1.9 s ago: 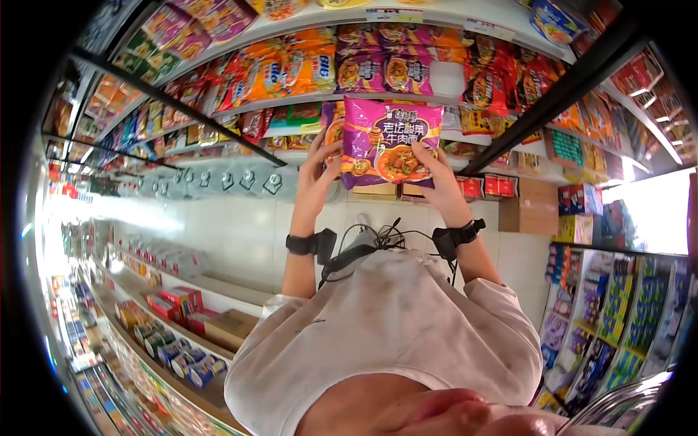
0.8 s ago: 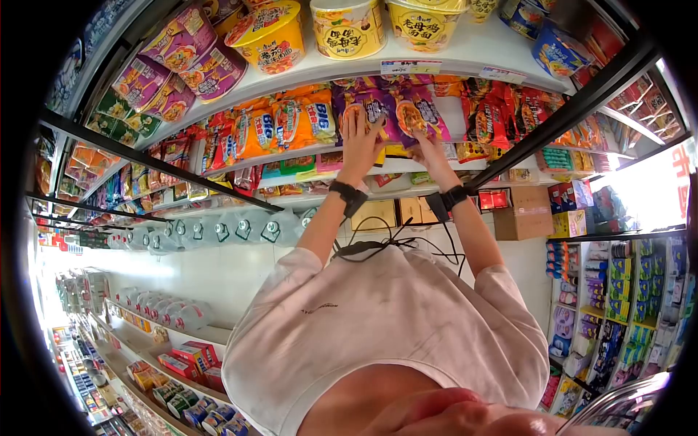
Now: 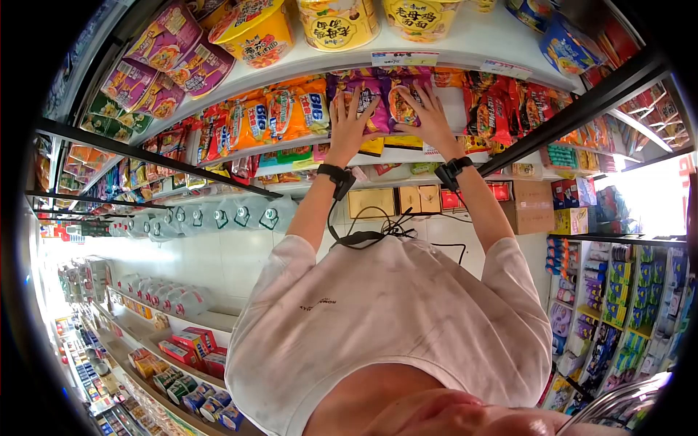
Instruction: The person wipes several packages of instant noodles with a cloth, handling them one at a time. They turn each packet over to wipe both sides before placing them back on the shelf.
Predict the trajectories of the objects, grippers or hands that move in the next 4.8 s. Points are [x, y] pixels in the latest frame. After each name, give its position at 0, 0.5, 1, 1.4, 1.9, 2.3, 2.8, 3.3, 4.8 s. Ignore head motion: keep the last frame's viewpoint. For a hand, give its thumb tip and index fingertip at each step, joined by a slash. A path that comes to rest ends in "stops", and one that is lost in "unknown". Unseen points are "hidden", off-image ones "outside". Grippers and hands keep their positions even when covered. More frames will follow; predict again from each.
left hand: [383, 133]/[380, 98] [384, 118]/[373, 91] [378, 104]/[370, 86] [377, 100]/[369, 83] [377, 123]/[368, 90] [379, 124]/[369, 90] [368, 146]/[371, 119] [375, 159]/[367, 125] [379, 153]/[364, 132]
right hand: [397, 126]/[401, 91] [394, 117]/[397, 88] [391, 113]/[393, 88] [390, 110]/[392, 87] [393, 122]/[401, 85] [391, 120]/[402, 85] [410, 131]/[413, 106] [393, 151]/[393, 123] [497, 263]/[506, 252]

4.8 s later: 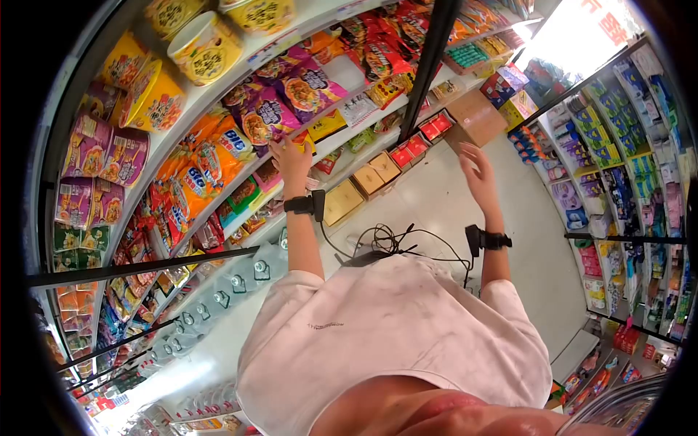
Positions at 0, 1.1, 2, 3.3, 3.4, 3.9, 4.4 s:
left hand: [307, 143]/[284, 135] [453, 129]/[451, 130] [570, 248]/[564, 246] [491, 388]/[487, 382] [477, 402]/[474, 396] [426, 434]/[426, 426] outside
right hand: [462, 159]/[462, 146] [568, 276]/[568, 270] outside outside outside outside outside

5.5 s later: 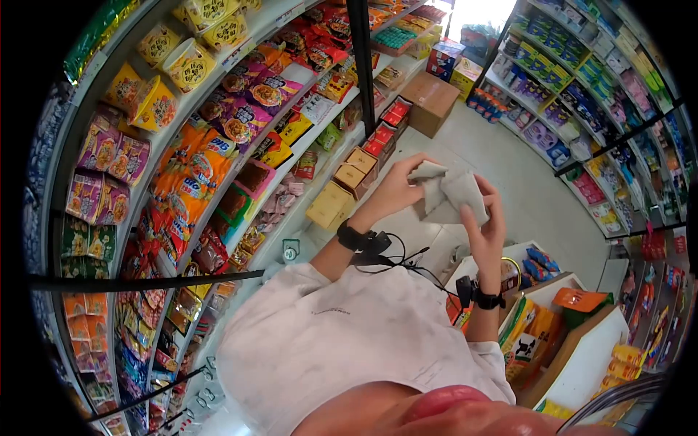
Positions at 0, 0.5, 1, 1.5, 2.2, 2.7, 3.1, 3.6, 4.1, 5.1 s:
light grey cloth: [449, 194] [485, 151] [413, 85] [359, 64] [355, 45] [356, 44] [377, 32] [429, 21] [498, 38] [440, 31]
red instant noodle packet: [323, 53] [323, 53] [323, 53] [323, 53] [335, 39] [328, 54] [349, 49] [415, 34] [491, 59] [423, 42]
left hand: [439, 183]/[438, 169] [488, 150]/[479, 139] [342, 69]/[348, 71] [316, 70]/[323, 76] [333, 47]/[336, 51] [301, 56]/[305, 54] [323, 51]/[325, 48] [410, 30]/[406, 25] [480, 55]/[471, 55] [406, 35]/[405, 37]
right hand: [462, 209]/[473, 207] [498, 152]/[495, 145] [423, 78]/[416, 81] [363, 59]/[356, 61] [350, 33]/[342, 38] [346, 44]/[343, 47] [376, 33]/[370, 36] [434, 18]/[430, 16] [503, 40]/[503, 35] [449, 30]/[436, 27]

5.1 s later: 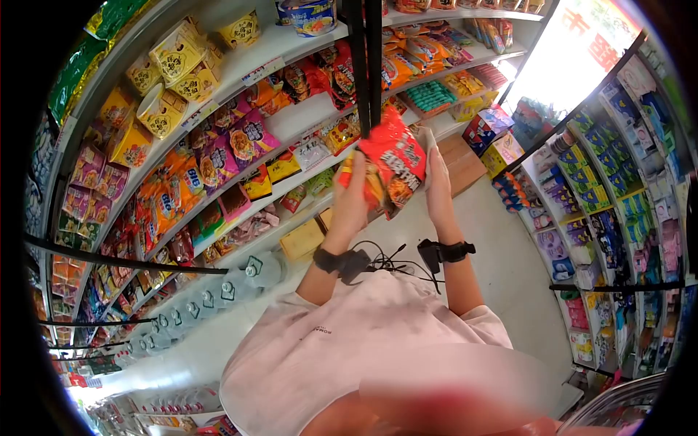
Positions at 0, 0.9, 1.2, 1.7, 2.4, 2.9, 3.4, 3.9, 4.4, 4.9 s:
light grey cloth: [426, 147] [369, 183] [308, 199] [284, 187] [434, 159] [461, 171] [427, 171] [401, 166] [355, 189] [409, 185]
red instant noodle packet: [388, 163] [324, 164] [289, 170] [306, 151] [370, 162] [385, 166] [353, 172] [342, 193] [321, 179] [390, 153]
left hand: [357, 156]/[365, 151] [295, 168]/[293, 153] [267, 177]/[291, 158] [270, 172]/[300, 157] [328, 154]/[352, 139] [340, 147]/[367, 136] [299, 159]/[328, 143] [324, 195]/[333, 169] [296, 173]/[304, 156] [382, 190]/[364, 143]
right hand: [436, 152]/[427, 136] [350, 177]/[358, 159] [299, 209]/[307, 172] [280, 222]/[274, 185] [454, 148]/[436, 141] [465, 165]/[457, 154] [431, 164]/[421, 155] [398, 159]/[389, 164] [338, 194]/[342, 185] [391, 194]/[412, 163]

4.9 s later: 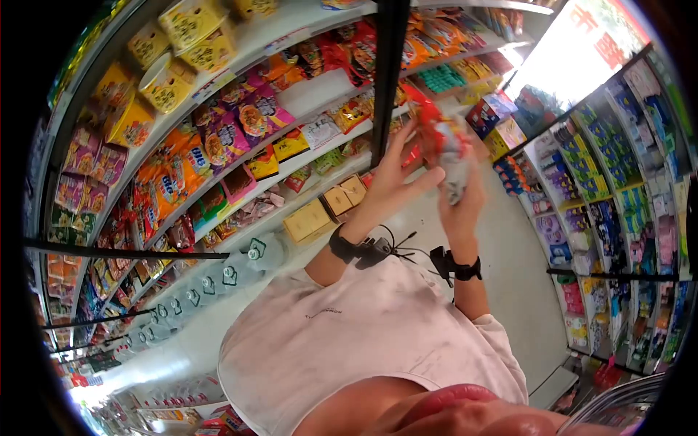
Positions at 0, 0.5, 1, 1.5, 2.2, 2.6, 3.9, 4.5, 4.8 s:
light grey cloth: [455, 163] [531, 177] [535, 195] [530, 198] [469, 199] [460, 261] [461, 413] [370, 408] [350, 404]
red instant noodle packet: [436, 131] [498, 177] [513, 184] [497, 174] [434, 167] [463, 212] [419, 399] [398, 386] [377, 388]
left hand: [436, 167]/[412, 119] [488, 155]/[491, 166] [504, 155]/[507, 162] [478, 143]/[482, 145] [414, 146]/[424, 143] [440, 189]/[456, 215] [416, 411]/[433, 395] [360, 381]/[390, 362] [360, 381]/[380, 380]
right hand: [437, 172]/[460, 143] [523, 179]/[524, 162] [530, 198]/[531, 182] [528, 199]/[525, 189] [466, 199]/[465, 188] [445, 268]/[469, 247] [453, 420]/[461, 406] [358, 396]/[387, 410] [330, 399]/[364, 420]

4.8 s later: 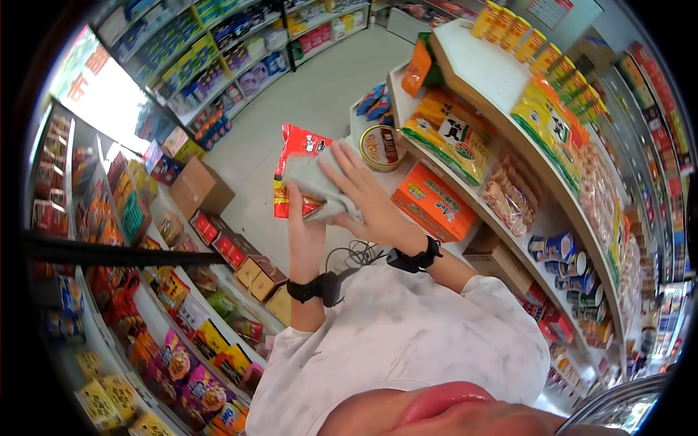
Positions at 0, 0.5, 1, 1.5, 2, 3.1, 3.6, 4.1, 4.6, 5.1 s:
light grey cloth: [321, 185] [465, 143] [573, 147] [550, 130] [552, 130] [171, 236] [132, 256] [128, 263] [124, 268] [119, 269]
red instant noodle packet: [305, 169] [428, 132] [554, 133] [552, 121] [541, 118] hidden hidden hidden hidden hidden
red instant noodle packet: hidden hidden hidden hidden hidden [122, 307] [122, 307] [123, 304] [121, 289] [130, 297]
left hand: [290, 187]/[304, 171] [404, 126]/[410, 115] [542, 125]/[539, 121] [537, 121]/[529, 104] [386, 94]/[382, 85] [160, 295]/[159, 287] [126, 284]/[128, 282] [118, 283]/[125, 283] [116, 300]/[120, 302] [120, 311]/[122, 311]
right hand: [337, 212]/[328, 161] [471, 150]/[456, 140] [572, 149]/[571, 148] [544, 136]/[556, 126] [547, 133]/[550, 125] [163, 228]/[166, 235] [126, 254]/[132, 262] [121, 261]/[128, 268] [114, 257]/[120, 271] [114, 274]/[115, 277]

